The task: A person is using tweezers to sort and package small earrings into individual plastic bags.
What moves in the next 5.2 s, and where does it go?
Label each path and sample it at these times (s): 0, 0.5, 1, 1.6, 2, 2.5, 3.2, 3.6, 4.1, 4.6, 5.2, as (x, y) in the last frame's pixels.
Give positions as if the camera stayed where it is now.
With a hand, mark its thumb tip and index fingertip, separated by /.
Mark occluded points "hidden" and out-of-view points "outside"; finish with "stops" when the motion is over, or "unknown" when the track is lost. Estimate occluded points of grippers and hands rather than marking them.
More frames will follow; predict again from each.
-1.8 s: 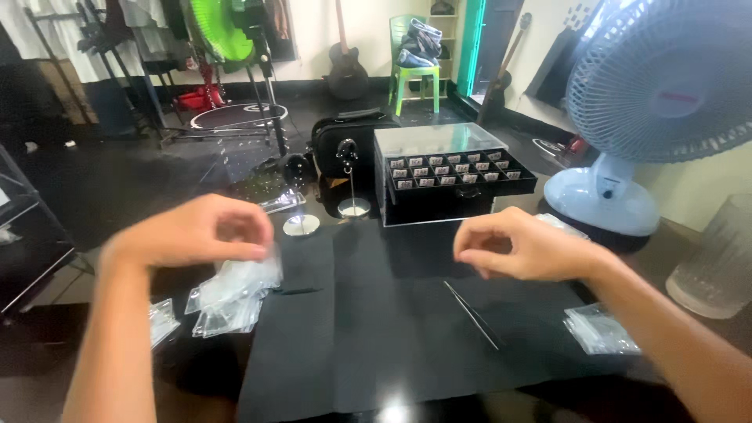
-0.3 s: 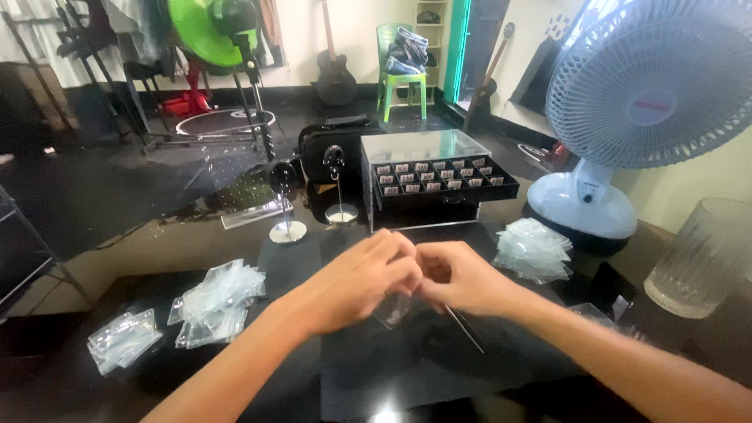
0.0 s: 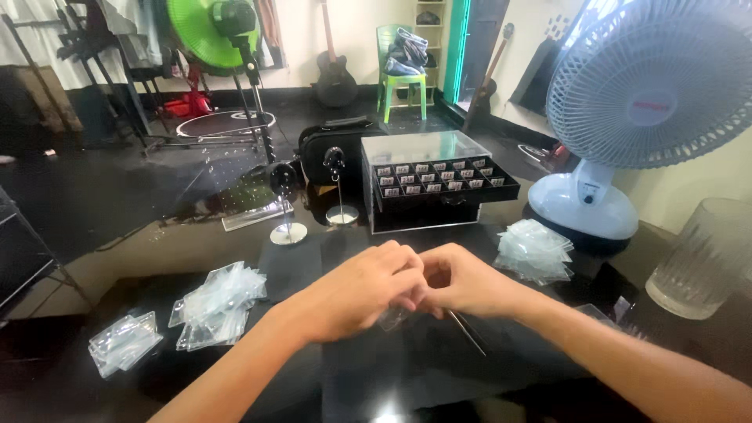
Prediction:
metal tweezers: (465, 330) (465, 330) (463, 297) (487, 152) (487, 156) (484, 159) (491, 156) (462, 186) (443, 210) (446, 308) (446, 308)
small clear zip bag: (396, 310) (398, 272) (387, 271) (389, 278) (389, 282) (391, 281) (389, 270) (394, 266) (395, 262) (394, 270) (411, 288)
tiny stud earring: hidden hidden hidden hidden hidden hidden (457, 180) (422, 216) hidden hidden hidden
left hand: (413, 299)/(411, 299) (407, 283)/(410, 255) (399, 279)/(400, 253) (398, 289)/(401, 267) (399, 294)/(402, 270) (401, 293)/(402, 268) (400, 282)/(401, 261) (412, 279)/(408, 261) (419, 278)/(404, 255) (417, 268)/(390, 275) (413, 260)/(404, 271)
right hand: (403, 300)/(409, 302) (416, 256)/(416, 280) (443, 288)/(460, 292) (481, 156)/(486, 152) (474, 168)/(478, 169) (472, 167)/(478, 171) (486, 150)/(490, 155) (460, 174)/(462, 180) (438, 205)/(439, 205) (428, 239)/(418, 241) (413, 267)/(411, 267)

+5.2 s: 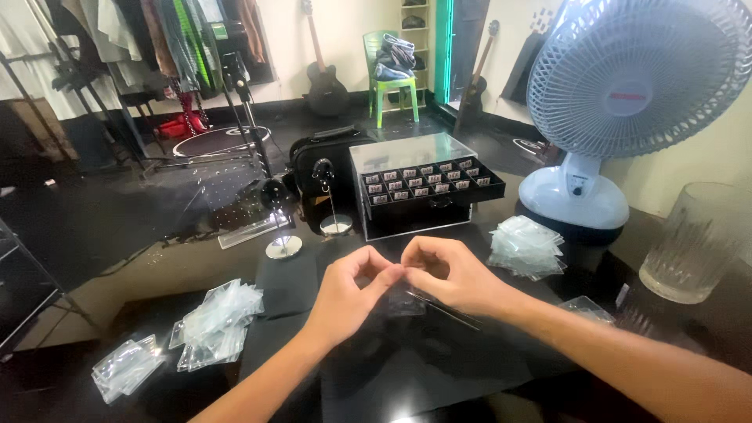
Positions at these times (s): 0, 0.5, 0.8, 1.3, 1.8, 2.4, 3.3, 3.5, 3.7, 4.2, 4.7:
small clear zip bag: (404, 294) (413, 289) (413, 292) (408, 285) (399, 286) (412, 287) (512, 231) hidden hidden hidden hidden
small clear zip bag: hidden hidden hidden hidden hidden hidden hidden hidden hidden (208, 278) (384, 293)
left hand: (402, 266)/(395, 277) (401, 274)/(399, 270) (398, 274)/(400, 271) (390, 270)/(391, 269) (392, 268)/(392, 265) (399, 268)/(400, 267) (379, 294)/(376, 294) (315, 279)/(303, 286) (213, 302)/(233, 278) (221, 287)/(225, 292) (396, 287)/(396, 272)
right hand: (403, 273)/(401, 273) (409, 269)/(406, 270) (407, 272)/(402, 272) (409, 266)/(407, 265) (406, 265)/(407, 267) (407, 270)/(406, 267) (507, 220)/(512, 201) (492, 229)/(509, 230) (465, 262)/(485, 264) (450, 277)/(463, 279) (404, 280)/(397, 286)

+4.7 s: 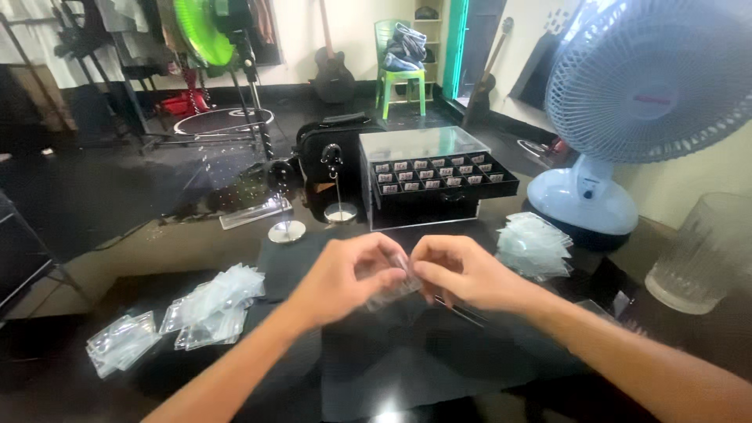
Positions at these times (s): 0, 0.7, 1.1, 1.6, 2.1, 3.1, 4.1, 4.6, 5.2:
metal tweezers: (461, 313) (461, 313) (461, 313) (461, 313) (461, 313) (461, 313) (466, 207) (481, 147) (489, 149)
small clear zip bag: (394, 283) (408, 295) (416, 295) (401, 287) (401, 281) (417, 277) (373, 265) (379, 267) (382, 268)
left hand: (407, 277)/(407, 262) (405, 283)/(400, 280) (412, 292)/(409, 290) (419, 314)/(409, 263) (409, 295)/(409, 262) (418, 280)/(415, 279) (390, 271)/(374, 262) (394, 273)/(380, 266) (396, 276)/(384, 266)
right hand: (414, 271)/(406, 277) (410, 291)/(405, 295) (416, 290)/(416, 286) (416, 287)/(414, 290) (417, 280)/(418, 274) (416, 281)/(422, 277) (470, 205)/(463, 203) (473, 160)/(477, 158) (480, 151)/(488, 152)

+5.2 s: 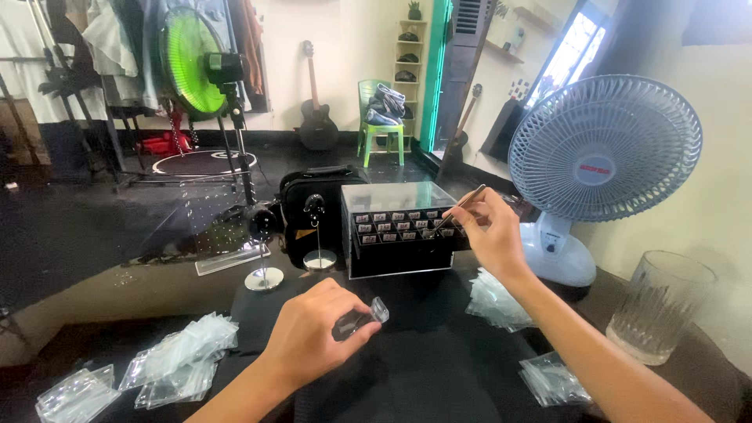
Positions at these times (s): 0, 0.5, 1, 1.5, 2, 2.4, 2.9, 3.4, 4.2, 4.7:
metal tweezers: (461, 209) (427, 255) (436, 251) (438, 345) stops
small clear zip bag: (362, 318) (366, 308) (371, 313) (377, 334) (395, 339) (394, 341) (393, 332) (388, 328) (500, 275) hidden
tiny stud earring: (436, 230) (397, 290) hidden hidden hidden hidden hidden hidden hidden hidden
left hand: (376, 326)/(364, 316) (382, 318)/(376, 292) (389, 326)/(379, 303) (392, 332)/(372, 327) (385, 318)/(384, 325) (386, 320)/(384, 324) (381, 316)/(379, 317) (379, 306)/(377, 309) (345, 310)/(352, 307) (202, 327)/(208, 320)
right hand: (453, 209)/(461, 209) (421, 253)/(430, 255) (432, 251)/(426, 254) (407, 294)/(394, 301) (396, 318)/(392, 315) (393, 322)/(387, 318) (397, 313)/(396, 314) (400, 307)/(399, 306) (498, 266)/(503, 259) (440, 321)/(449, 322)

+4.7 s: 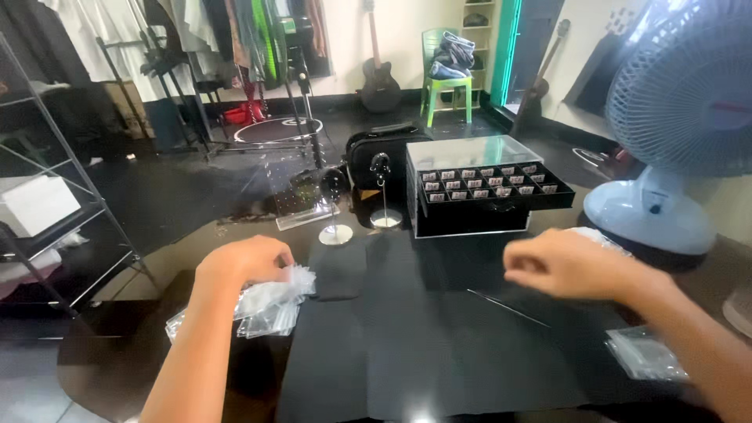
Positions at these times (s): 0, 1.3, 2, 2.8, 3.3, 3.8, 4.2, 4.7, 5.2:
metal tweezers: (508, 307) hidden hidden hidden hidden hidden hidden (502, 300) (548, 167)
small clear zip bag: hidden (282, 251) (275, 272) (441, 296) (465, 300) (454, 281) (459, 282) (438, 266) (437, 269)
left hand: (284, 273)/(288, 268) (303, 231)/(304, 233) (282, 260)/(284, 258) (471, 277)/(470, 271) (460, 289)/(455, 279) (467, 304)/(465, 261) (470, 293)/(474, 266) (450, 275)/(446, 249) (451, 276)/(449, 254)
right hand: (511, 280)/(520, 281) (470, 300)/(465, 306) (471, 303)/(464, 307) (467, 274)/(458, 284) (467, 284)/(474, 287) (464, 283)/(466, 288) (469, 281)/(470, 284) (498, 304)/(504, 302) (544, 172)/(548, 163)

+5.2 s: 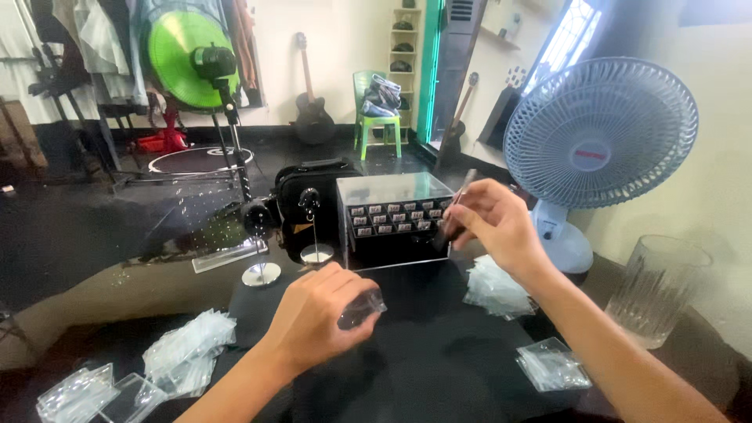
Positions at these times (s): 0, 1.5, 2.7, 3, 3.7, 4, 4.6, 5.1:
metal tweezers: (456, 207) (413, 252) (422, 349) stops
small clear zip bag: (362, 308) (371, 298) (393, 322) (387, 321) (390, 326) (390, 315) (488, 266) hidden
left hand: (376, 314)/(373, 292) (391, 310)/(382, 292) (384, 307)/(382, 312) (388, 305)/(382, 311) (386, 308)/(384, 309) (380, 298)/(380, 297) (386, 315)/(388, 318) (301, 312)/(287, 323)
right hand: (453, 211)/(456, 203) (413, 243)/(420, 239) (391, 301)/(391, 296) (393, 303)/(392, 301) (395, 303)/(392, 305) (396, 295)/(396, 298) (491, 259)/(491, 263) (470, 275)/(485, 287)

